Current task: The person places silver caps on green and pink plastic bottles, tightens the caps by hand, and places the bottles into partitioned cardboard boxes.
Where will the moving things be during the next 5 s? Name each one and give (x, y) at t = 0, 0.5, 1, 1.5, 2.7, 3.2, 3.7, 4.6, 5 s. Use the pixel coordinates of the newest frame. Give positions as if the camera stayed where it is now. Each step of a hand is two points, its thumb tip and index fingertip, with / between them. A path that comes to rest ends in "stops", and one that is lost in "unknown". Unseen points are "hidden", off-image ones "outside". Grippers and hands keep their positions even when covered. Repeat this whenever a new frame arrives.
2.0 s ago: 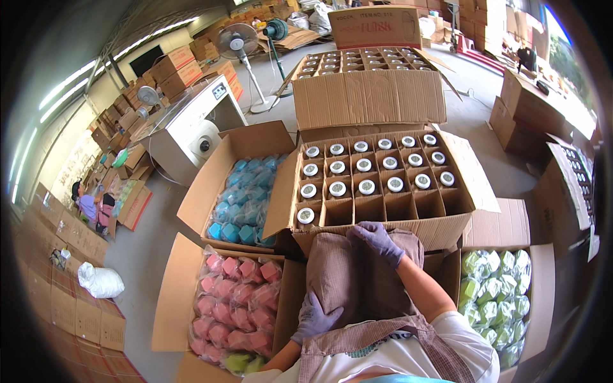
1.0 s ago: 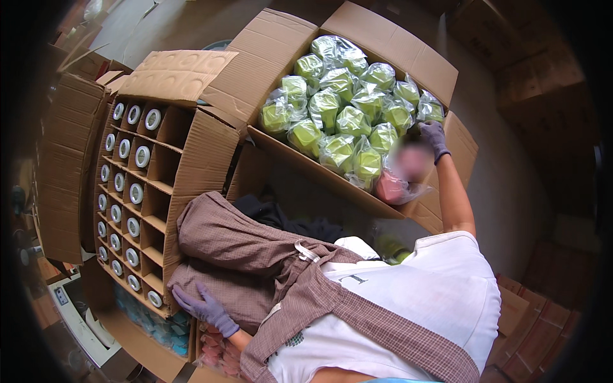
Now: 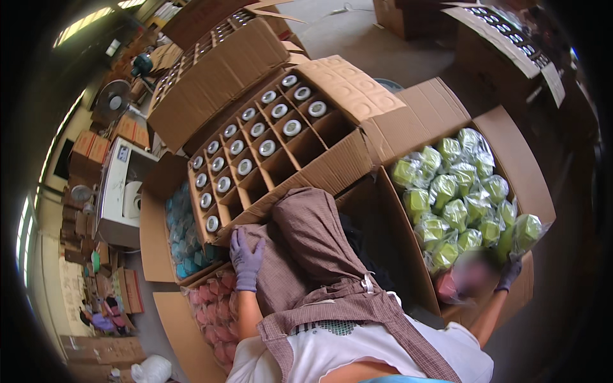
green plastic bottle in clear bag: (519, 237) (258, 238) (224, 274) (209, 265) (221, 263) (222, 257) (225, 262) (234, 261) (234, 261)
gray screw-on bottle top: hidden hidden (243, 234) (241, 223) (238, 232) (237, 224) (235, 228) (232, 265) (203, 255)
silver glass flask liner: (213, 224) (213, 224) (213, 224) (213, 224) (213, 224) (213, 224) (213, 224) (223, 228) (183, 222)
left hand: (263, 241)/(240, 228) (247, 207)/(257, 196) (240, 244)/(232, 231) (235, 217)/(249, 209) (220, 228)/(232, 216) (208, 243)/(226, 224) (218, 237)/(221, 218) (224, 275)/(228, 259) (209, 250)/(213, 234)
right hand: (510, 255)/(514, 252) (323, 216)/(314, 204) (272, 264)/(272, 241) (226, 238)/(224, 214) (231, 233)/(217, 215) (252, 218)/(245, 202) (240, 216)/(237, 203) (230, 237)/(225, 230) (190, 225)/(179, 211)

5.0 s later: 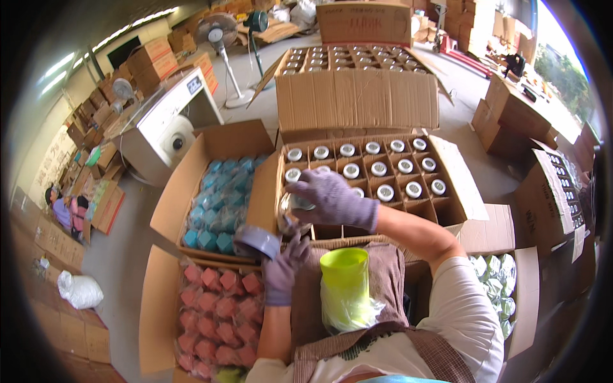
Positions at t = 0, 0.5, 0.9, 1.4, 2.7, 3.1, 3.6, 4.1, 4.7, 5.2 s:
green plastic bottle in clear bag: (346, 289) (346, 289) (346, 289) (346, 289) (352, 294) (352, 296) (354, 303) (367, 291) (353, 293) (353, 294)
gray screw-on bottle top: (257, 243) (302, 220) (296, 233) (320, 228) (348, 253) (347, 254) (331, 255) (352, 248) stops
silver glass flask liner: (298, 209) (346, 213) (345, 258) (347, 261) hidden hidden hidden hidden hidden hidden
left hand: (268, 243)/(283, 229) (336, 226)/(335, 212) (287, 235)/(304, 227) (303, 226)/(312, 215) (339, 260)/(342, 243) (336, 261)/(342, 242) (310, 239)/(330, 236) (326, 241)/(343, 227) (335, 240)/(342, 236) (333, 243)/(338, 238)
right hand: (295, 215)/(291, 190) (345, 193)/(354, 158) (349, 263)/(334, 247) (330, 245)/(332, 224) (365, 251)/(351, 237) (362, 255)/(350, 238) (338, 262)/(340, 235) (366, 228)/(355, 224) (362, 235)/(348, 236) (362, 232)/(346, 239)

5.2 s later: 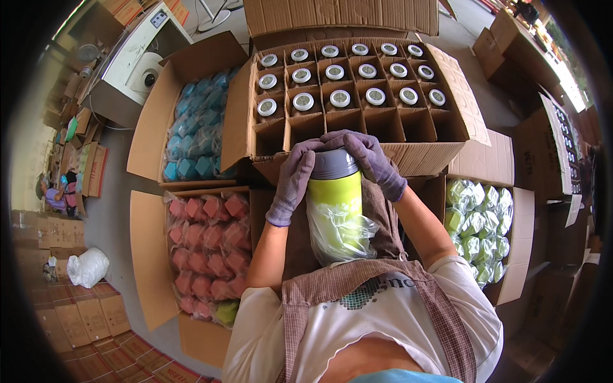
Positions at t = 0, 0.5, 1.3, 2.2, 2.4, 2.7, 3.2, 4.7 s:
gray screw-on bottle top: (333, 163) (332, 166) (338, 164) (331, 163) (316, 168) (320, 166) (340, 163) (341, 161)
left hand: (312, 153)/(319, 147) (310, 155)/(321, 148) (323, 157)/(319, 151) (299, 147)/(309, 139) (293, 146)/(315, 144) (298, 148)/(315, 140) (322, 155)/(328, 128) (321, 144)/(327, 131)
right hand: (346, 139)/(327, 148) (346, 145)/(329, 152) (352, 145)/(330, 151) (353, 150)/(340, 139) (335, 171)/(322, 151) (337, 170)/(326, 150) (350, 136)/(335, 129) (363, 134)/(339, 126)

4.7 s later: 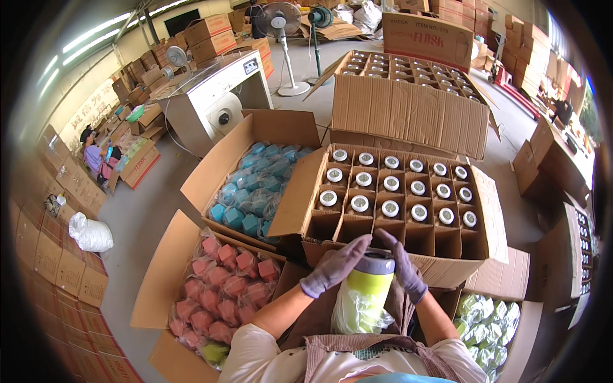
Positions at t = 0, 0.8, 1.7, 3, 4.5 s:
green plastic bottle in clear bag: (363, 299) (355, 310) (357, 298) (365, 315) (378, 328)
gray screw-on bottle top: (374, 261) (372, 254) (364, 255) (373, 306) (386, 338)
left hand: (363, 244)/(369, 234) (387, 234)/(392, 246) (367, 231)/(386, 242) (386, 253)/(402, 252) (364, 325)/(359, 300)
right hand: (399, 243)/(381, 232) (324, 312)/(314, 260) (363, 272)/(358, 254) (400, 279)/(392, 273) (464, 292)/(463, 286)

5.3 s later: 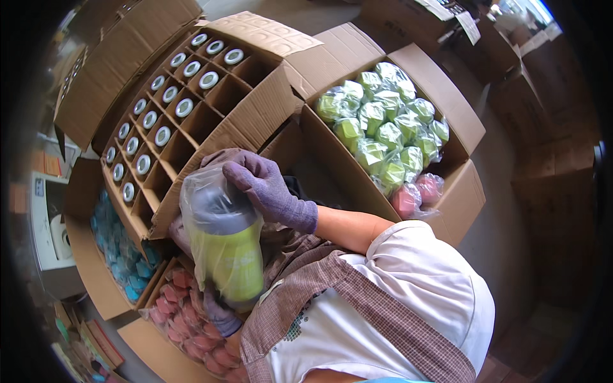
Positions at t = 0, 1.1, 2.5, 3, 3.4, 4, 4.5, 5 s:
green plastic bottle in clear bag: (231, 259) (250, 237) (151, 278) stops
gray screw-on bottle top: (220, 207) (191, 231) (122, 332) (122, 332) hidden hidden hidden hidden
pink plastic bottle in clear bag: (243, 373) (243, 373) (259, 369) (237, 371) outside (220, 238) (191, 232) (208, 227)
gray screw-on bottle top: hidden hidden hidden hidden hidden (176, 205) (155, 201) (170, 198)
left hand: (208, 285)/(208, 272) (229, 263)/(230, 261) (272, 360)/(271, 358) (246, 361)/(246, 364) outside (184, 238)/(162, 230) (158, 233)/(159, 224) (140, 217)/(153, 196)
right hand: (228, 168)/(226, 179) (277, 123)/(267, 129) (196, 154)/(208, 163) (203, 156)/(212, 165) (191, 270)/(199, 271) (251, 233)/(244, 218) (163, 192)/(153, 171) (173, 182)/(164, 169)

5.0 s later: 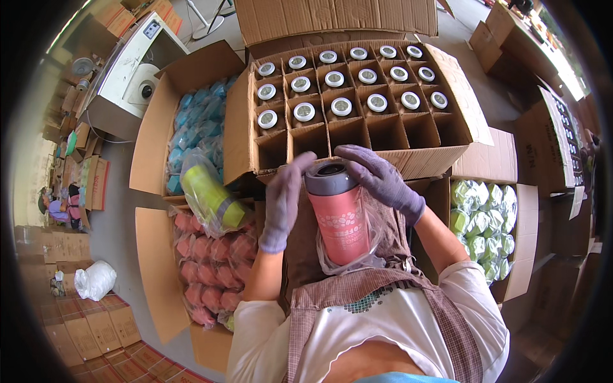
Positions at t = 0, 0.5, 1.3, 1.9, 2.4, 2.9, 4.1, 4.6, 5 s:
gray screw-on bottle top: (331, 177) (322, 179) (338, 177) (332, 169) (266, 185) (237, 161) (292, 157) (294, 133) (311, 134)
silver glass flask liner: (267, 120) (267, 120) (267, 120) (267, 120) (272, 119) (258, 109) (332, 190) stops
left hand: (293, 170)/(309, 156) (288, 159)/(318, 153) (291, 193)/(309, 164) (331, 198)/(317, 149) (250, 193)/(261, 176) (250, 160)/(262, 144) (267, 152)/(282, 139) (290, 140)/(283, 127) (317, 154)/(293, 128)
right hand: (349, 170)/(341, 146) (311, 204)/(308, 165) (360, 172)/(350, 149) (355, 147)/(331, 141) (270, 131)/(267, 116) (254, 105)/(248, 84) (329, 194)/(326, 183) (297, 150)/(302, 116) (323, 141)/(323, 134)

